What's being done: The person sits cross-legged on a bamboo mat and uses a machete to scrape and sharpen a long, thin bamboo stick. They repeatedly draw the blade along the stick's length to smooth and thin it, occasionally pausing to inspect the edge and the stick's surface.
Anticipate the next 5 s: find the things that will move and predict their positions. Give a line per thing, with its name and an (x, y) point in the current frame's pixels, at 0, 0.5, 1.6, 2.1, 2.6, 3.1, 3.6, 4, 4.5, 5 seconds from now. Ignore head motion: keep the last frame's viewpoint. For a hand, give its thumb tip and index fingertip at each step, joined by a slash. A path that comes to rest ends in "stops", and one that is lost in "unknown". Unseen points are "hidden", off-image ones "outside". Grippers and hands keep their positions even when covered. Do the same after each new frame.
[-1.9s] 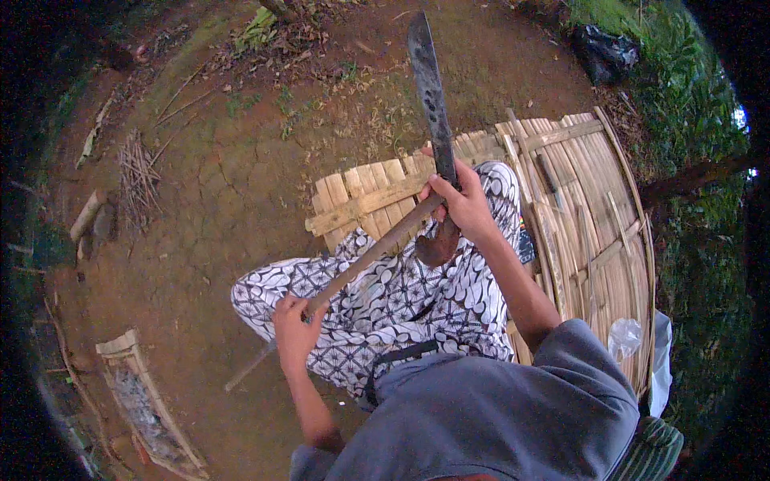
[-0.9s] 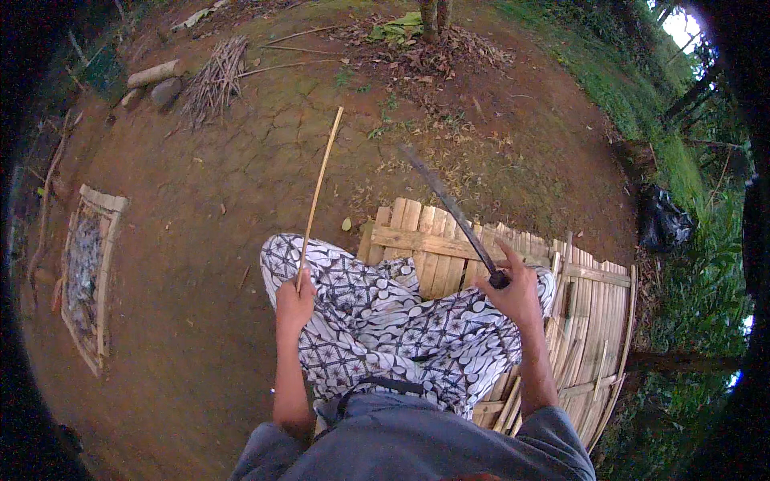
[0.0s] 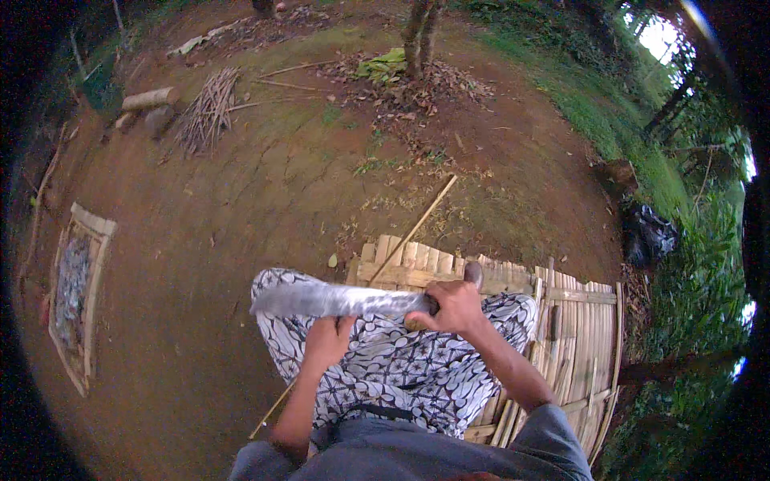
machete with wooden handle: (367, 302) (395, 265) (466, 213) (384, 290) (417, 231) (447, 175) (449, 165) (409, 272) (406, 276) (403, 279)
long thin bamboo stick: (359, 292) (388, 285) (367, 262) (399, 276) (382, 293) (403, 283) (406, 293) (379, 280) (389, 309) (398, 271)
left hand: (354, 313)/(343, 322) (368, 327)/(359, 338) (354, 311)/(358, 321) (378, 317)/(382, 325) (349, 349)/(350, 357) (383, 319)/(390, 321) (366, 347)/(365, 370) (358, 337)/(350, 354) (362, 362)/(353, 381) (364, 337)/(360, 361)
right hand: (410, 317)/(434, 298) (440, 285)/(457, 281) (482, 257)/(486, 278) (426, 317)/(441, 302) (542, 193)/(547, 214) (441, 262)/(450, 252) (446, 239)/(450, 246) (453, 288)/(465, 278) (484, 248)/(489, 252) (448, 300)/(457, 288)

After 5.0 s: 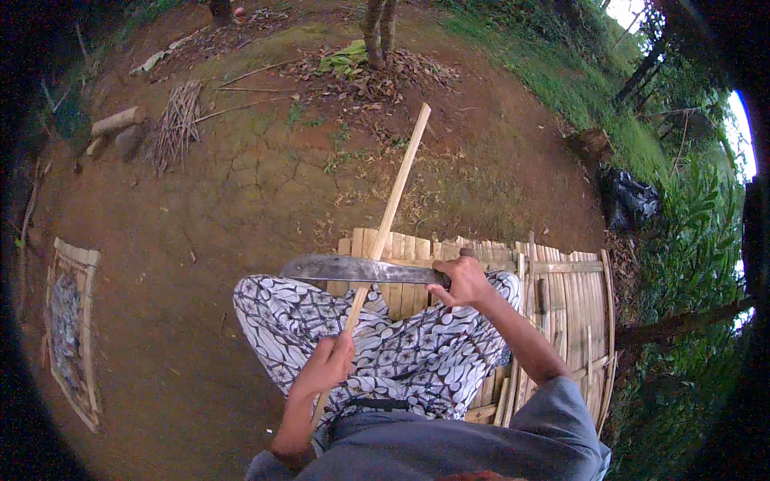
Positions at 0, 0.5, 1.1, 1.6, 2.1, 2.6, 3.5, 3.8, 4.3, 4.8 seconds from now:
machete with wooden handle: (379, 272) (389, 253) (415, 221) (434, 196) (343, 338) (373, 281) (439, 192) (367, 314) (331, 302) (317, 326)
long thin bamboo stick: (372, 265) (375, 281) (370, 305) (340, 265) (398, 278) (372, 298) (363, 319) (357, 295) (341, 291) (328, 286)
left hand: (346, 335)/(345, 359) (355, 344)/(354, 372) (351, 369)/(346, 391) (331, 328)/(340, 343) (370, 332)/(364, 332) (354, 356)/(351, 366) (346, 368)/(343, 388) (341, 345)/(337, 368) (329, 353)/(329, 374) (313, 341)/(312, 362)
right hand: (426, 288)/(435, 274) (424, 282)/(434, 277) (450, 241)/(460, 249) (454, 246)/(453, 262) (401, 335)/(415, 316) (422, 296)/(432, 285) (460, 230)/(464, 233) (406, 317)/(425, 295) (376, 327)/(384, 316) (365, 331)/(374, 320)

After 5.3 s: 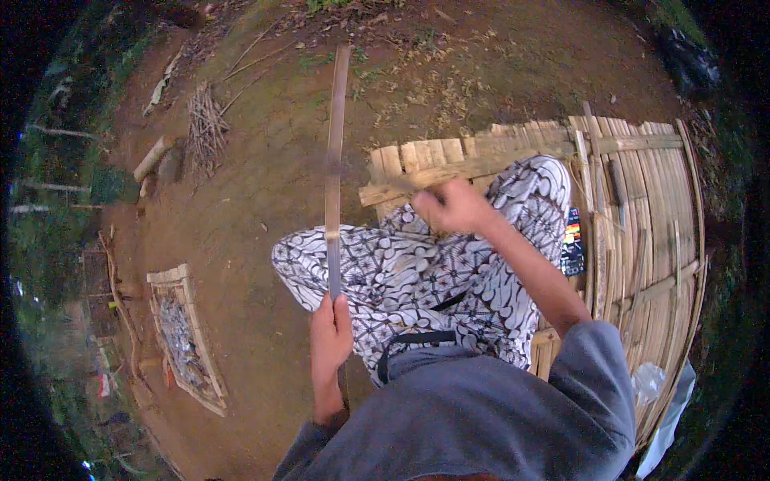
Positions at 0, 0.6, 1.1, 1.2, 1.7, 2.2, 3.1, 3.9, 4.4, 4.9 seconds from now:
machete with wooden handle: (375, 178) (339, 253) (348, 270) (378, 177) (373, 195) (389, 159) (425, 121) (426, 109) stops
long thin bamboo stick: (332, 234) (343, 238) (352, 236) (331, 245) (273, 220) (112, 372) (125, 317) (55, 313) (58, 258) (58, 221)
left hand: (346, 297)/(344, 309) (347, 299)/(343, 305) (349, 298)/(344, 303) (338, 314)/(335, 320) (291, 289)/(304, 287) (94, 414)/(89, 377) (89, 365)/(104, 329) unknown
right hand: (415, 201)/(425, 196) (388, 263)/(413, 245) (402, 256)/(423, 241) (415, 195)/(437, 197) (410, 211)/(426, 202) (422, 185)/(437, 189) (443, 156)/(441, 180) (446, 151)/(445, 176) (442, 154)/(443, 177) (440, 155)/(441, 180)

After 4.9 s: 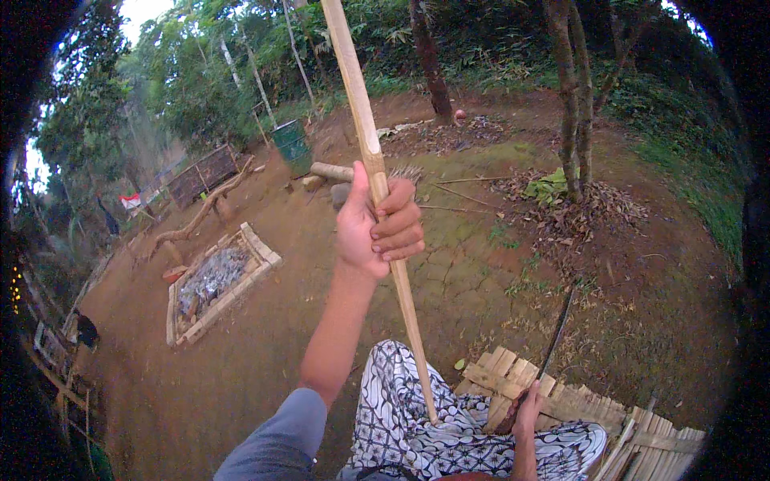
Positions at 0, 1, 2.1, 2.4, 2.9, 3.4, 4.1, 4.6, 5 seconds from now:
machete with wooden handle: (552, 345) (589, 322) (532, 288) (609, 120) (617, 123) (638, 124) (612, 237) (697, 82) (589, 275)
long thin bamboo stick: (378, 180) (542, 197) (533, 239) (564, 254) (562, 265) (586, 275) (586, 268) (576, 259) (585, 246)
left hand: (355, 160)/(376, 213) (502, 294)/(494, 323) (499, 314)/(493, 343) (518, 345)/(507, 369) (508, 347)/(495, 383) (522, 366)/(511, 399) (523, 368)/(513, 389) (522, 352)/(514, 377) (521, 357)/(513, 383)
right hand: (539, 381)/(524, 398) (565, 378)/(549, 388) (584, 306)/(614, 277) (654, 194)/(674, 195) (677, 191)/(701, 194) (701, 194)/(723, 192) (698, 237)/(720, 221) unknown

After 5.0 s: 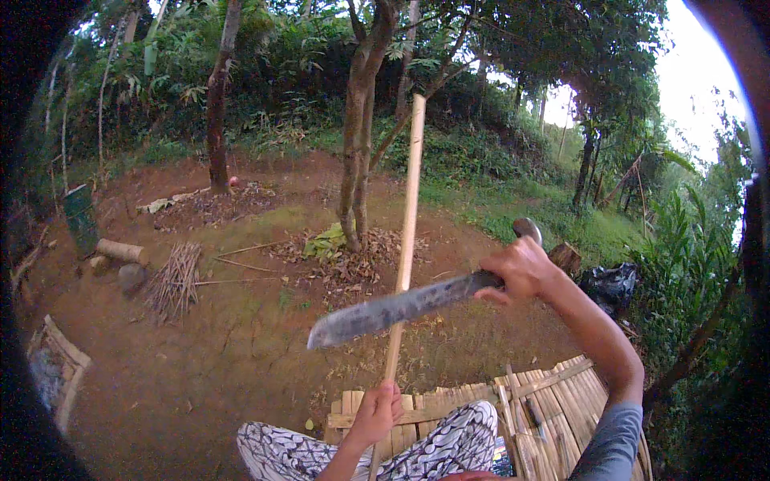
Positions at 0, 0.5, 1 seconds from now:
machete with wooden handle: (415, 302) (441, 201) (465, 117)
long thin bamboo stick: (403, 283) (416, 303) (446, 299)
left hand: (388, 383)/(394, 404) (404, 387)/(408, 410) (418, 387)/(420, 412)
right hand: (486, 286)/(500, 267) (492, 220)/(505, 216) (503, 161)/(519, 167)

